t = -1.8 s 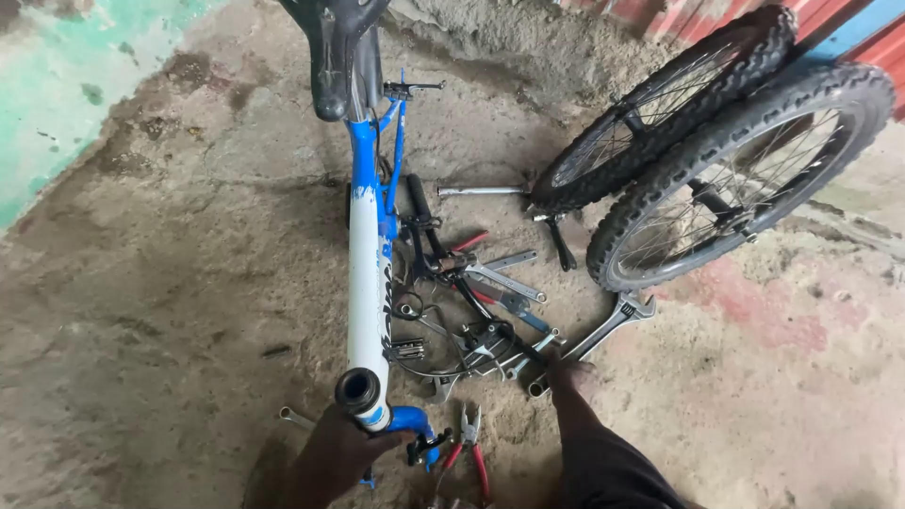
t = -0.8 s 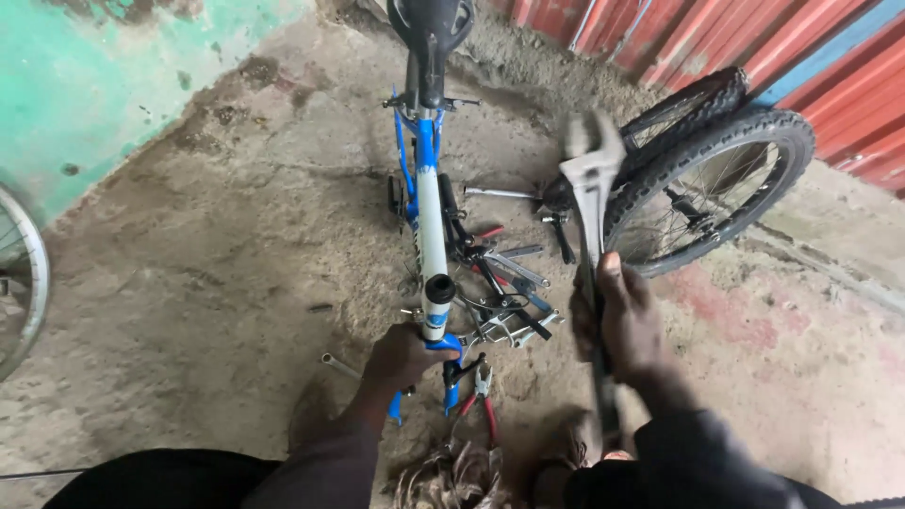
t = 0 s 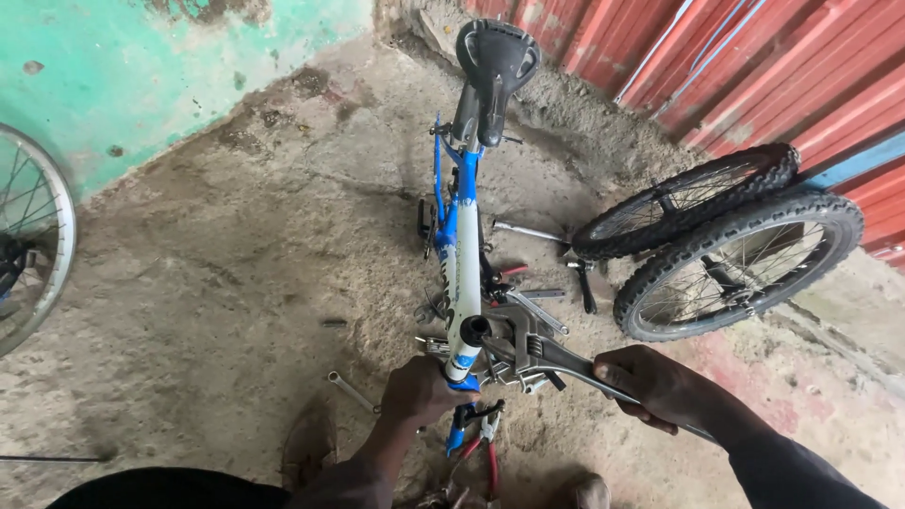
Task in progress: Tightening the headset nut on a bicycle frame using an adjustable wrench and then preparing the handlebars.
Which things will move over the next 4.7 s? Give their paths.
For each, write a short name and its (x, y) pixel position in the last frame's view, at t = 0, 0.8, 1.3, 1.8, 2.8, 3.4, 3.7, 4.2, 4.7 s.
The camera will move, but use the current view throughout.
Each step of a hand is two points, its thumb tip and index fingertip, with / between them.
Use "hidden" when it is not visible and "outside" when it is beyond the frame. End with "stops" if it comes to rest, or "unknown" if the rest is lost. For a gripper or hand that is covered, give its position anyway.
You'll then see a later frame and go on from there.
large adjustable wrench: (594, 373) (583, 398) (485, 438) (504, 457) (590, 420) (556, 430) (563, 404) (570, 408) (531, 440)
blue and white bicycle frame: (467, 247) (465, 244) (465, 241) (459, 238) (437, 225) (453, 240) (455, 241) (458, 241) (463, 246)
left hand: (479, 397)/(447, 380) (477, 396)/(446, 383) (473, 394)/(450, 384) (476, 382)/(443, 378) (481, 376)/(451, 370) (477, 396)/(455, 381) (478, 396)/(459, 381) (483, 396)/(466, 387) (493, 401)/(459, 378)
right hand: (592, 369)/(620, 402) (581, 393)/(583, 428) (477, 461)/(457, 471) (506, 478)/(487, 490) (594, 420)/(568, 448) (567, 444)/(563, 481) (568, 402)/(571, 446) (569, 404)/(584, 450) (537, 449)/(519, 484)

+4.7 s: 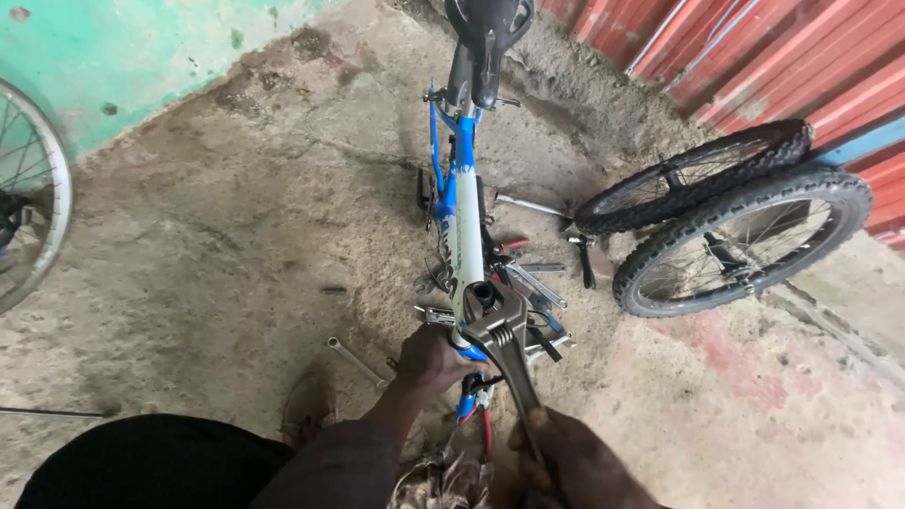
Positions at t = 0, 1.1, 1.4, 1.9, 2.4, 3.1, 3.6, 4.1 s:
large adjustable wrench: (529, 404) (611, 366) (575, 393) (518, 423) (481, 421) (495, 385) (503, 390) (514, 378)
blue and white bicycle frame: (467, 215) (482, 193) (473, 192) (438, 206) stops
left hand: (492, 369)/(458, 347) (473, 365)/(462, 340) (487, 335)/(456, 337) (457, 349)/(436, 359) (442, 348)/(432, 356) (462, 349)/(438, 355) stops
right hand: (535, 412)/(516, 445) (606, 377)/(578, 396) (575, 397)/(548, 419) (523, 439)/(495, 460) (479, 434)/(459, 459) (494, 383)/(483, 421) (488, 427)/(506, 418) (515, 414)/(510, 409)

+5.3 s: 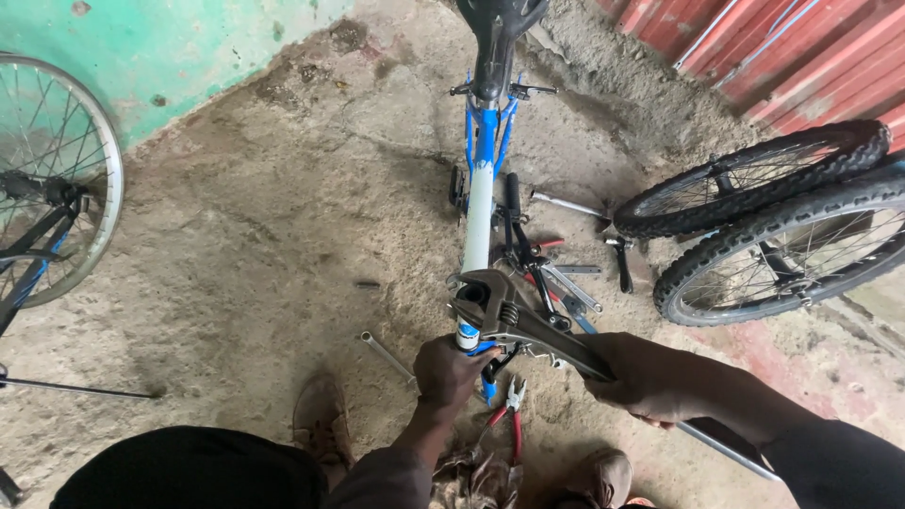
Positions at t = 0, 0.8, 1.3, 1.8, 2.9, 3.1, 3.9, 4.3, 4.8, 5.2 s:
large adjustable wrench: (591, 365) (702, 355) (686, 367) (675, 374) (642, 395) (627, 397) (623, 403) (588, 398) (623, 427) (612, 431)
blue and white bicycle frame: (479, 206) (498, 200) (496, 207) (514, 208) (482, 209) (480, 210) (492, 212) (497, 209) (534, 222) (534, 220)
left hand: (501, 348)/(473, 367) (500, 370)/(489, 347) (500, 341)/(477, 361) (484, 358)/(473, 347) (484, 326)/(468, 359) (482, 336)/(462, 366) (505, 356)/(489, 353) (510, 351)/(493, 350) (545, 361)/(515, 356) (544, 361)/(520, 355)
right hand: (591, 383)/(588, 387) (660, 389)/(666, 397) (648, 375)/(652, 384) (643, 374)/(636, 385) (617, 360)/(613, 367) (599, 361)/(603, 373) (607, 374)/(609, 376) (579, 374)/(579, 385) (624, 462)/(603, 476) (606, 460)/(593, 485)

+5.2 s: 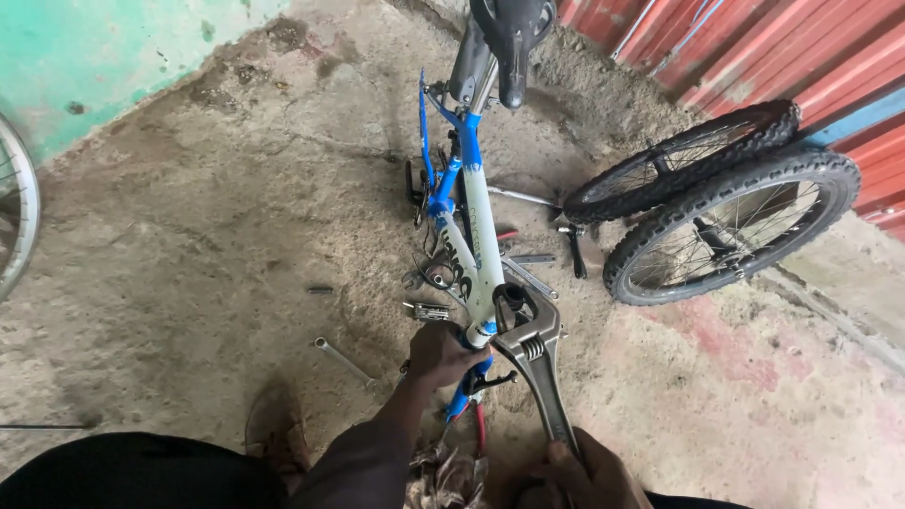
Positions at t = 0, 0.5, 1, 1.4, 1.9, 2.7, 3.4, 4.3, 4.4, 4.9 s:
large adjustable wrench: (554, 413) (570, 388) (561, 386) (574, 330) (601, 314) (515, 413) stops
blue and white bicycle frame: (477, 212) (474, 211) (467, 209) (460, 205) (456, 206) (444, 206) (452, 209) (456, 200) (457, 200) (439, 205)
left hand: (495, 351)/(472, 348) (489, 349)/(466, 351) (486, 342)/(463, 349) (479, 339)/(458, 348) (469, 340)/(447, 346) (462, 342)/(443, 347) (469, 341)/(434, 237) (491, 287)/(480, 294) (479, 281)/(472, 288) (468, 308)/(405, 283)
right hand: (548, 442)/(537, 468) (566, 408)/(587, 442) (546, 424)/(573, 427) (569, 360)/(587, 358) (578, 325)/(586, 331) (509, 334)/(496, 331) (432, 365)/(440, 357) (409, 351)/(430, 328) (404, 353)/(423, 329) (413, 352)/(414, 336)

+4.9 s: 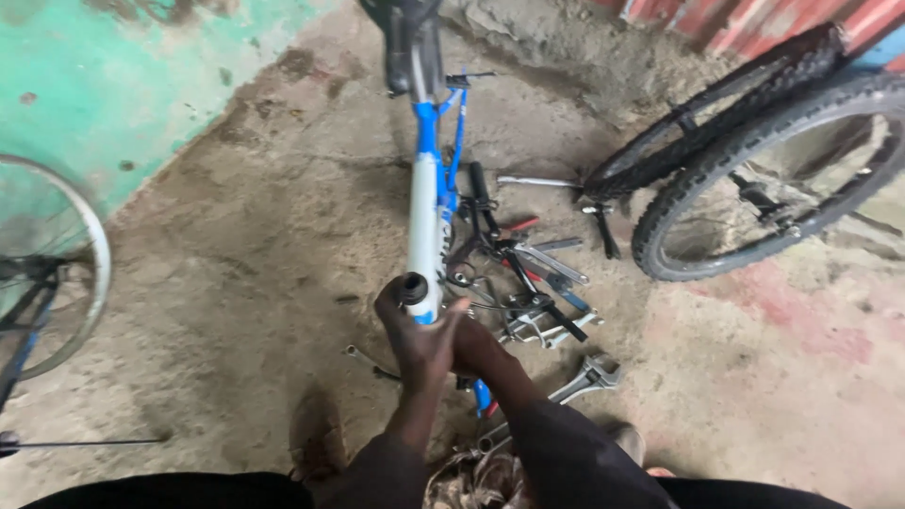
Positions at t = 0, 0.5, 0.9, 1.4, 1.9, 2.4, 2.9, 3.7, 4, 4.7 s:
large adjustable wrench: (554, 399) (554, 396) (570, 393) (487, 420) (426, 428) (482, 393) (519, 280) (482, 364) (464, 404) (437, 414)
blue and white bicycle frame: (424, 201) (408, 196) (414, 196) (410, 195) (423, 193) (435, 197) (398, 199) stops
left hand: (465, 301)/(400, 283) (440, 316)/(417, 320) (441, 318)/(428, 339) (447, 321)/(429, 329) (444, 322)/(439, 330) (469, 326)/(451, 337) (433, 322)/(423, 341) (421, 325)/(420, 335) (441, 320)/(425, 332) (434, 320)/(422, 333)
right hand: (414, 350)/(419, 334) (558, 375)/(561, 389) (556, 400)/(560, 397) (479, 462)/(491, 449) (415, 480)/(435, 461) (484, 429)/(498, 433) (530, 303)/(547, 297) unknown

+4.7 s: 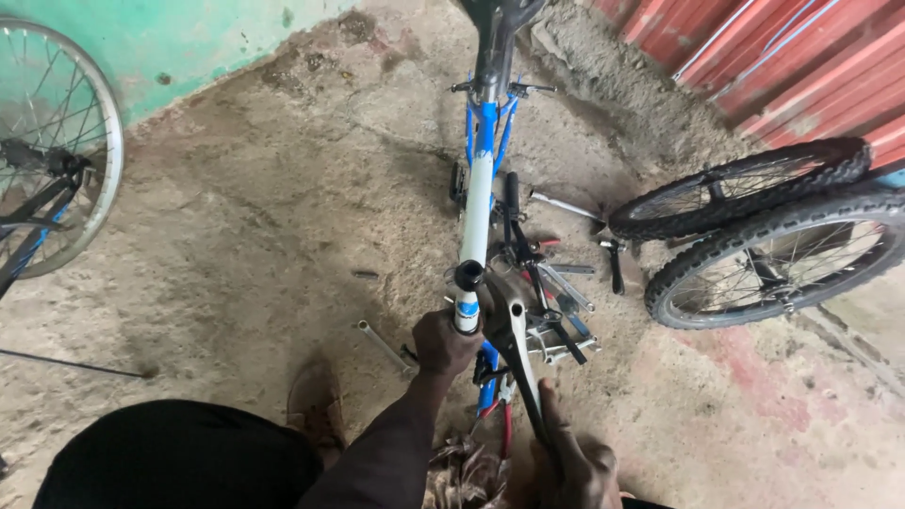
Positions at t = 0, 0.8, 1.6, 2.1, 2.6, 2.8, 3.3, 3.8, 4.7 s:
large adjustable wrench: (534, 407) (571, 388) (588, 403) (539, 429) (530, 445) stops
blue and white bicycle frame: (478, 195) (476, 190) (476, 198) (484, 199) (488, 195) (496, 200) (509, 192) (507, 198) (485, 201)
left hand: (482, 317)/(466, 327) (483, 313)/(468, 324) (482, 318)/(467, 327) (484, 317)/(472, 331) (492, 318)/(474, 331) (509, 332)/(460, 291) (530, 302)/(521, 298) (525, 274)/(515, 284) (496, 335)/(474, 338)
right hand: (543, 437)/(550, 387) (564, 423)/(584, 361) (571, 394)/(560, 398) (519, 422)/(519, 436) (476, 380)/(491, 330) (465, 362)/(479, 339) (458, 342)/(473, 345) (461, 338)/(469, 334) (496, 363)/(491, 339)

